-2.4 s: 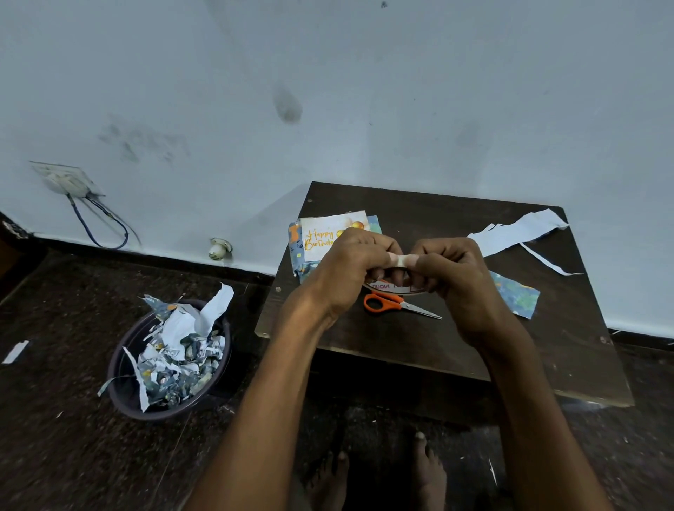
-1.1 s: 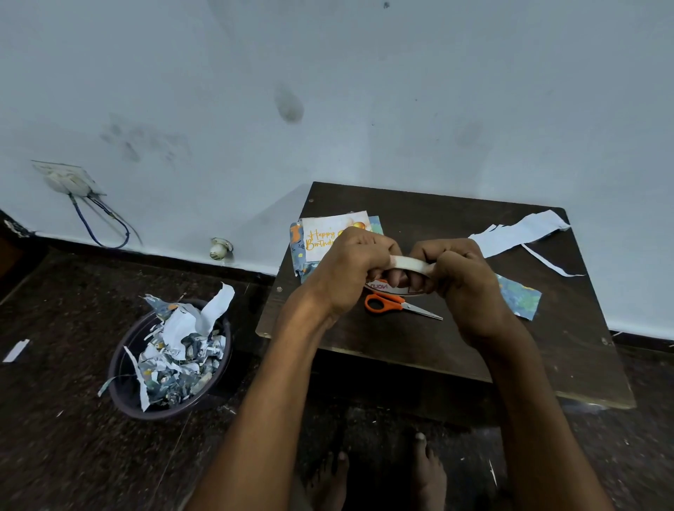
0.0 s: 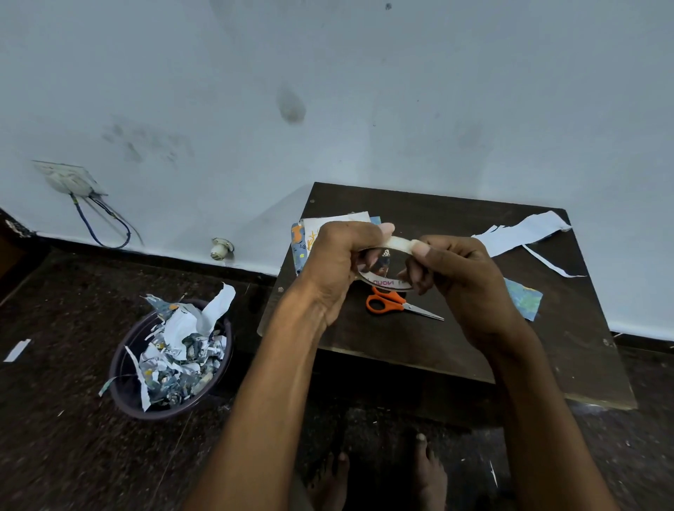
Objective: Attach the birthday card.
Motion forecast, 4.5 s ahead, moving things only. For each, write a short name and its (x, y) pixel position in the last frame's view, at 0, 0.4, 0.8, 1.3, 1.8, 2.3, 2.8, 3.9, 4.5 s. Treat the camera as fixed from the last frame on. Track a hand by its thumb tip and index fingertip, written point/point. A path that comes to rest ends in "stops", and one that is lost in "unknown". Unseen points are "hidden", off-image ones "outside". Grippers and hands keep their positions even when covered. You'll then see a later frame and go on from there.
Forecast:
roll of clear tape: (388, 263) (398, 258) (412, 256) (410, 258) (397, 282) (392, 262) (396, 279) (384, 272) (375, 259)
left hand: (390, 230)/(376, 256) (395, 241)/(407, 262) (397, 243)/(414, 261) (395, 243)/(415, 261) (391, 226)/(390, 237) (367, 215)/(388, 221) (395, 227)/(408, 235) (384, 216)/(397, 226) (352, 212)/(367, 228)
right hand: (415, 245)/(413, 280) (418, 241)/(412, 244) (415, 245)/(408, 258) (428, 251)/(410, 261) (405, 241)/(404, 237) (414, 238)/(421, 232) (407, 241)/(416, 242) (401, 243)/(412, 243) (400, 240)/(411, 240)

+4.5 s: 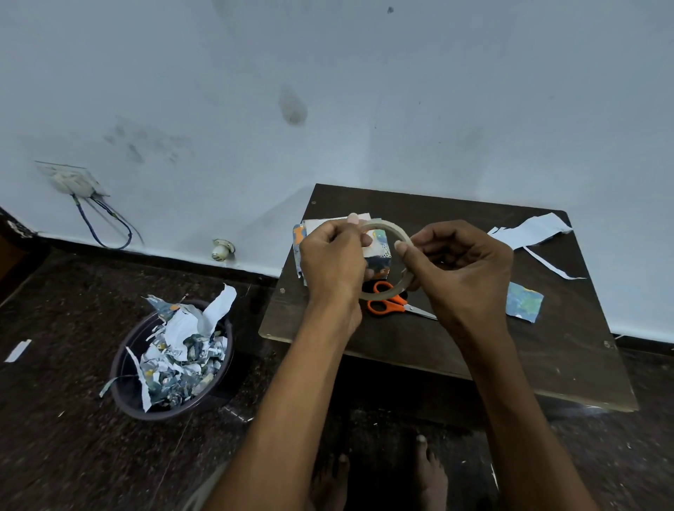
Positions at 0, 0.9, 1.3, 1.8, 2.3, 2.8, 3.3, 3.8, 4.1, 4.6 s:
roll of clear tape: (377, 260) (381, 275) (382, 273) (368, 255) (347, 233) (358, 237) (403, 274) (415, 271) (416, 267) (434, 277)
left hand: (354, 214)/(369, 230) (383, 214)/(397, 229) (378, 212)/(395, 227) (338, 211)/(353, 231) (304, 226)/(328, 242) (324, 225)/(344, 228) (406, 257)/(389, 283) (402, 267)/(418, 289) (406, 263)/(425, 281) (421, 271)/(436, 297)
right hand: (402, 242)/(413, 242) (396, 247)/(406, 242) (400, 243)/(419, 259) (393, 237)/(406, 242) (357, 262)/(364, 276) (367, 270)/(362, 252) (409, 263)/(399, 276) (425, 243)/(419, 279) (414, 230)/(412, 261) (445, 230)/(448, 268)

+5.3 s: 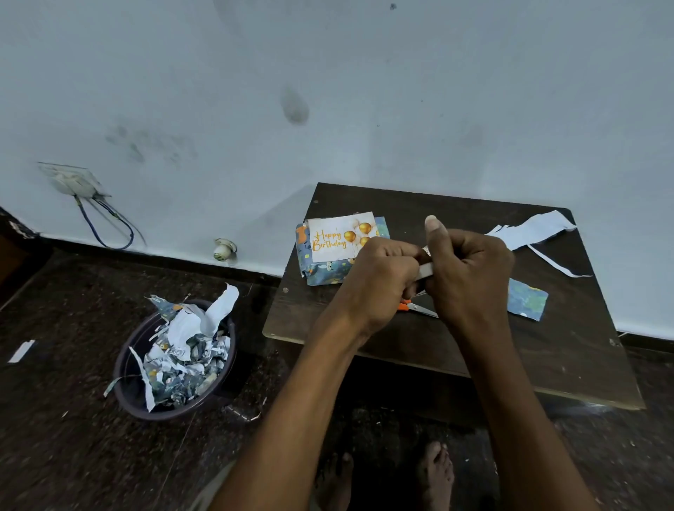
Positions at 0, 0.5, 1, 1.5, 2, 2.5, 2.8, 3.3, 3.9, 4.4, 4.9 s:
roll of clear tape: (425, 274) (435, 275) (436, 273) (440, 272) (445, 277) (438, 276) (438, 278) (436, 274) (444, 270) (452, 263) (449, 267)
left hand: (412, 268)/(417, 291) (423, 279)/(445, 293) (428, 263)/(436, 295) (429, 260)/(445, 289) (427, 280)/(456, 296) (437, 264)/(432, 300) (428, 273)/(427, 307) (424, 264)/(438, 292) (425, 279)/(458, 297) (429, 272)/(463, 285) (422, 282)/(466, 284)
right hand: (434, 215)/(430, 274) (447, 213)/(452, 278) (438, 213)/(450, 274) (456, 210)/(460, 261) (457, 213)/(467, 261) (452, 204)/(453, 273) (460, 204)/(445, 269) (465, 199)/(444, 267) (449, 220)/(462, 266) (464, 213)/(466, 254) (451, 220)/(469, 262)

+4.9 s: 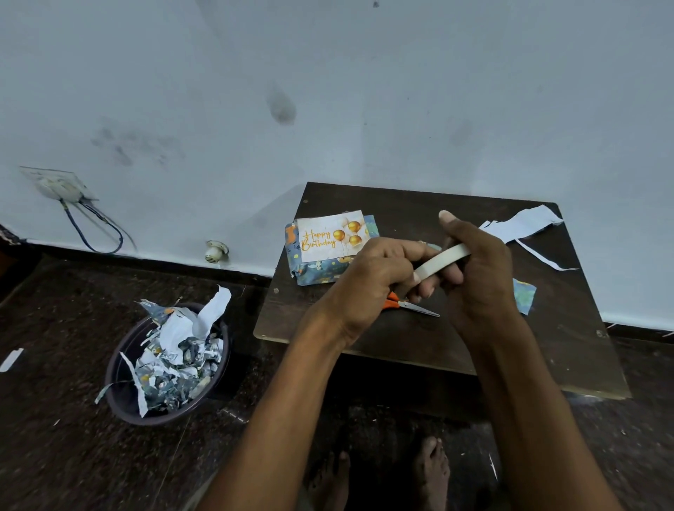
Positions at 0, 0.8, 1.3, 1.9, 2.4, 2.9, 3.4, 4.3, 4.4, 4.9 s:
roll of clear tape: (437, 264) (449, 261) (419, 254) (397, 267) (395, 266) (393, 265) (399, 264) (421, 264) (424, 263) (428, 264)
left hand: (410, 280)/(453, 280) (430, 278)/(463, 273) (424, 263)/(439, 255) (405, 241)/(406, 235) (403, 245)/(412, 234) (389, 251)/(406, 239) (390, 239)/(403, 232) (396, 229)/(388, 234) (394, 228)/(388, 235) (396, 233)/(406, 228)
right hand: (438, 217)/(456, 259) (451, 218)/(462, 254) (431, 220)/(430, 234) (424, 237)/(420, 234) (421, 242)/(421, 242) (418, 244)/(422, 249) (423, 242)/(418, 245) (444, 223)/(450, 232) (449, 223)/(455, 233) (451, 222)/(458, 234)

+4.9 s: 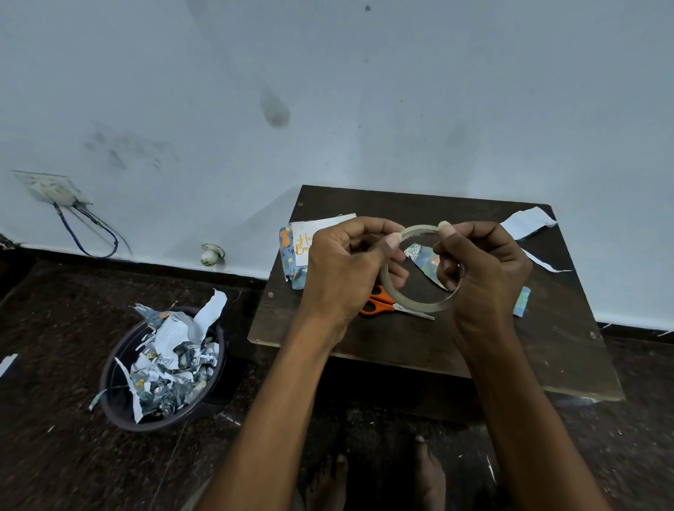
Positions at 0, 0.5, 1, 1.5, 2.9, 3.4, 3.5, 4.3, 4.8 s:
roll of clear tape: (421, 268) (414, 269) (391, 295) (391, 297) (392, 295) (394, 285) (394, 285) (388, 284) (377, 278)
left hand: (389, 236)/(399, 232) (390, 236)/(382, 242) (384, 239)/(375, 239) (388, 238)/(374, 239) (377, 244)/(389, 249) (380, 240)/(385, 243) (380, 241)/(385, 242) (378, 237)/(373, 244) (364, 229)/(373, 234)
right hand: (443, 226)/(451, 237) (439, 228)/(445, 242) (396, 257)/(390, 251) (400, 253)/(398, 252) (394, 249)/(415, 249) (401, 243)/(413, 244) (400, 243)/(416, 246) (397, 243)/(423, 253) (391, 245)/(405, 241)

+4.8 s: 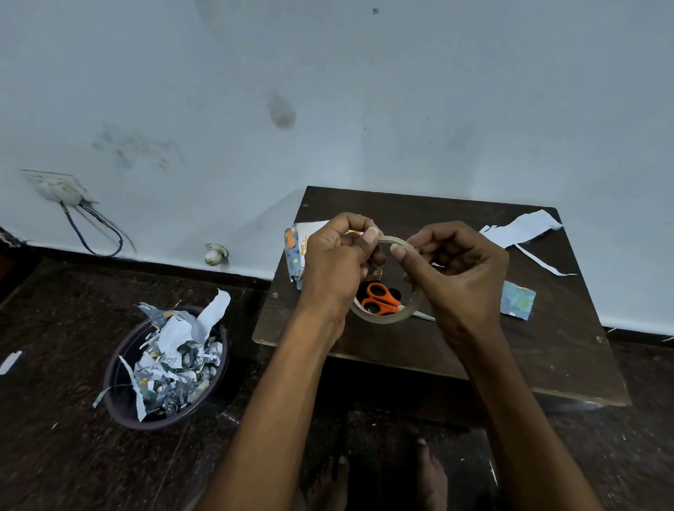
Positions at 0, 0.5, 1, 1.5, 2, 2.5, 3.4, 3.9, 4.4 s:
roll of clear tape: (383, 279) (380, 278) (376, 279) (388, 270) (391, 256) (399, 243) (405, 247) stops
left hand: (371, 231)/(379, 235) (362, 228)/(373, 234) (360, 227)/(371, 233) (384, 240)/(385, 250) (389, 247)/(385, 246) (402, 243)/(397, 244) (409, 245)/(408, 246) (398, 242)/(397, 241) (399, 244)/(401, 243)
right hand: (397, 246)/(411, 243) (411, 242)/(411, 242) (406, 242)/(407, 247) (409, 258)/(415, 235) (413, 242)/(419, 234) (428, 233)/(423, 230) (434, 245)/(438, 250) (438, 227)/(423, 235) (432, 234)/(430, 244)

